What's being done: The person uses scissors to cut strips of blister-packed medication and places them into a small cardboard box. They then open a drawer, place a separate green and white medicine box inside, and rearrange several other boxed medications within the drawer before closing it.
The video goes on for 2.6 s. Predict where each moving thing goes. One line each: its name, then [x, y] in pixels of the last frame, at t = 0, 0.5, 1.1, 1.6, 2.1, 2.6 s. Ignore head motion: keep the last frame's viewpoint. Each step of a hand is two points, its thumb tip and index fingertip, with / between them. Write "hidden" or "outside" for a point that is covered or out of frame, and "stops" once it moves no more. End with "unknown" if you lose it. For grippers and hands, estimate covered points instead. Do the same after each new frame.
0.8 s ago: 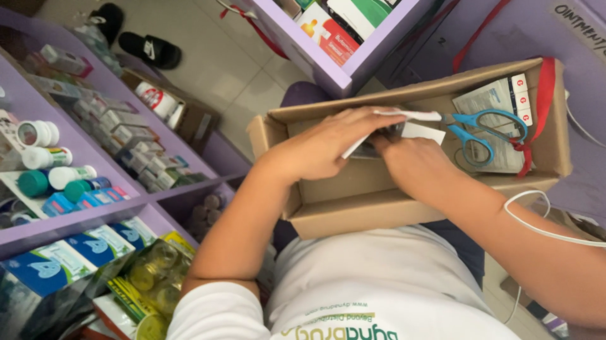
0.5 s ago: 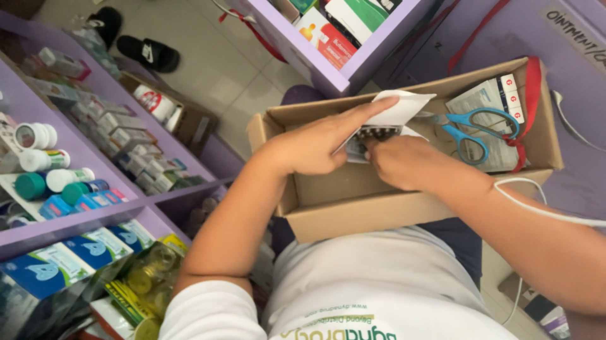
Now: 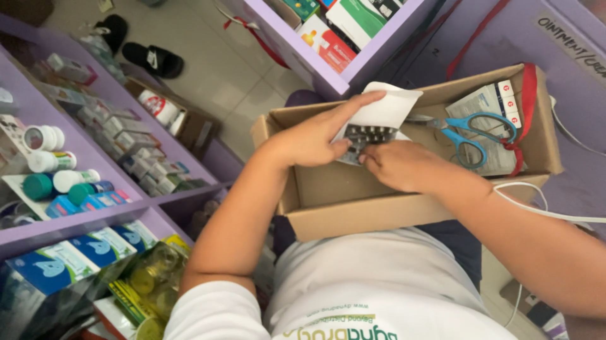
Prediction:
small white medicine box: [375, 128] [378, 128] [375, 131] [372, 143] [372, 148] [375, 140]
silver blister strips of dark pills: [367, 139] [367, 139] [369, 136] [369, 153] [364, 153] [360, 156]
left hand: [340, 147]/[381, 92] [342, 143]/[384, 90] [340, 144]/[382, 102] [365, 166]/[365, 124] [336, 139]/[349, 124] [329, 151]/[361, 121]
right hand: [364, 162]/[369, 164] [358, 165]/[370, 173] [364, 167]/[374, 175] [383, 171]/[389, 178] [382, 169]/[385, 167] [378, 168]/[380, 170]

